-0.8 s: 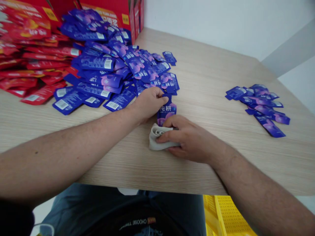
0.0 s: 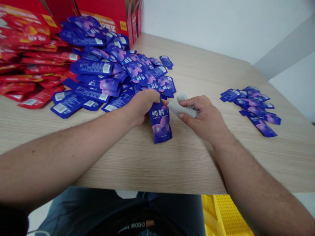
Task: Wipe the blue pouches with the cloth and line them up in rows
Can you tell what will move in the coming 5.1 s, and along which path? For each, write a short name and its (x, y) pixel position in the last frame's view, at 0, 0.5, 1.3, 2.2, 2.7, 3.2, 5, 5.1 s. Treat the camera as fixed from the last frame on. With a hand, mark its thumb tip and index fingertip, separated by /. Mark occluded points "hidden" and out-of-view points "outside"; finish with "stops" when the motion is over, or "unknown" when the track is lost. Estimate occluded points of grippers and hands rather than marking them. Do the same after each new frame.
white cloth: (180, 107) (189, 102) (166, 121) (164, 132) (171, 116) (171, 128) (190, 112) (190, 112)
blue pouch: (160, 122) (174, 117) (165, 130) (163, 126) (170, 131) (167, 126) (175, 118) (181, 111)
left hand: (161, 103)/(159, 98) (165, 99)/(163, 95) (169, 103)/(166, 107) (168, 106)/(165, 109) (167, 105)/(169, 109) (165, 104)/(169, 106) unknown
right hand: (180, 114)/(179, 107) (186, 108)/(187, 100) (172, 132)/(165, 124) (169, 141)/(160, 138) (175, 126)/(168, 118) (175, 138)/(167, 132) (178, 121)/(183, 126) (183, 113)/(187, 119)

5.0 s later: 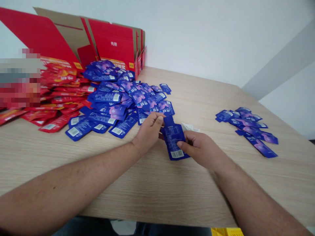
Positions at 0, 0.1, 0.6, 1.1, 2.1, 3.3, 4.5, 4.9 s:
white cloth: (190, 129) (190, 129) (190, 129) (190, 129) (190, 129) hidden (199, 136) (195, 136)
blue pouch: (175, 140) (180, 133) (164, 92) (159, 95) stops
blue pouch: (224, 115) (224, 115) hidden hidden (226, 115) hidden (175, 141) (180, 147)
right hand: (178, 142)/(183, 148) (182, 136)/(186, 141) (168, 93)/(168, 96) (192, 111)/(191, 108) (213, 122)/(214, 113) unknown

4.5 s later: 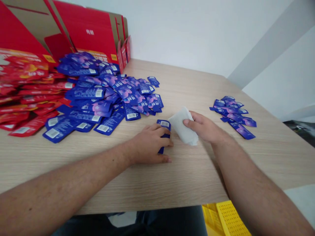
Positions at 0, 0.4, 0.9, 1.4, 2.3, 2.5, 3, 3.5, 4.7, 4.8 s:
white cloth: (184, 126) (182, 126) (184, 136) (186, 132) (161, 134) (164, 142) (172, 119) (168, 124) (170, 123) (173, 116)
blue pouch: (163, 133) (168, 138) (168, 144) (168, 130) (162, 137) (162, 136) (168, 142) (161, 140) (158, 141) (159, 143)
left hand: (170, 158)/(171, 146) (164, 149)/(164, 137) (163, 148)/(165, 135) (162, 126)/(158, 128) (157, 119)/(157, 124) (158, 119)/(156, 126) (161, 127)/(162, 132) (158, 123)/(156, 128) (159, 122)/(158, 128) (162, 126)/(159, 131)
right hand: (180, 122)/(178, 122) (177, 124)/(179, 122) (179, 130)/(176, 131) (182, 127)/(177, 127) (170, 138)/(159, 133) (171, 142)/(160, 140) (173, 122)/(171, 116) (172, 131)/(166, 125) (170, 127)/(167, 123) (173, 120)/(172, 116)

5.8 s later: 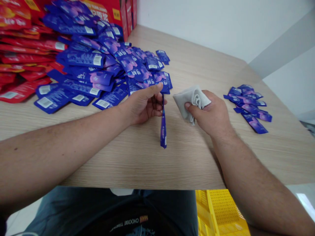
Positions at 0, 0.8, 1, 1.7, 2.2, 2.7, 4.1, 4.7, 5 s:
white cloth: (191, 102) (175, 111) (175, 118) (186, 105) (167, 128) (162, 146) (174, 111) (162, 145) (170, 128)
blue pouch: (163, 125) (166, 129) (162, 132) (164, 131) (161, 127) (156, 122) (162, 129) (163, 114) (163, 113)
left hand: (165, 90)/(162, 99) (170, 107)/(171, 105) (170, 108)/(172, 106) (168, 108)/(170, 102) (164, 106)/(163, 100) (162, 104)/(161, 100) (164, 116)/(170, 106) (160, 107)/(163, 96) (161, 107)/(165, 96)
right hand: (187, 105)/(188, 100) (179, 119)/(175, 113) (179, 121)/(174, 117) (184, 109)/(184, 105) (172, 129)/(166, 123) (164, 144)/(156, 139) (177, 118)/(177, 115) (170, 140)/(160, 137) (174, 130)/(169, 126)

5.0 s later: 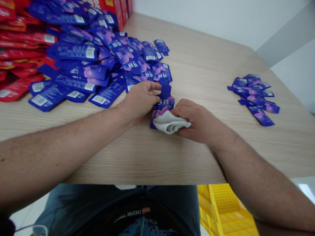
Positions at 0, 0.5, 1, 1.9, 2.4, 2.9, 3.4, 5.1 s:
white cloth: (170, 123) (184, 98) (187, 96) (199, 89) (188, 98) (186, 98) (185, 96) hidden
blue pouch: (163, 108) (167, 121) (167, 121) (165, 117) (159, 105) (134, 42) hidden hidden
left hand: (161, 101)/(164, 89) (166, 109)/(173, 97) (166, 110)/(174, 92) (164, 105)/(169, 88) (157, 91)/(157, 81) (128, 21)/(124, 5) (174, 96)/(173, 84) (164, 101)/(168, 92)
right hand: (175, 125)/(169, 121) (182, 104)/(183, 99) (182, 103)/(182, 97) (194, 95)/(196, 90) (189, 101)/(187, 99) (186, 102)/(184, 100) (185, 102)/(183, 100) unknown

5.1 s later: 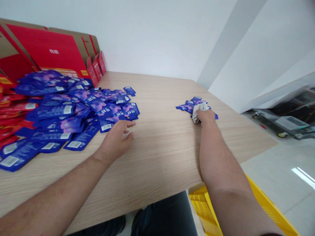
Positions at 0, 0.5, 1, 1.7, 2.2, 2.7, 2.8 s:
white cloth: hidden hidden (202, 105) (187, 116) (170, 122) (147, 140) (149, 140)
blue pouch: hidden hidden hidden hidden (161, 114) (139, 128) (139, 131)
left hand: (132, 132)/(135, 125) (132, 133)/(135, 126) (134, 134)/(138, 128) (135, 136)/(139, 131) (135, 130)/(138, 126) (135, 127)/(132, 133) (137, 127)/(133, 132)

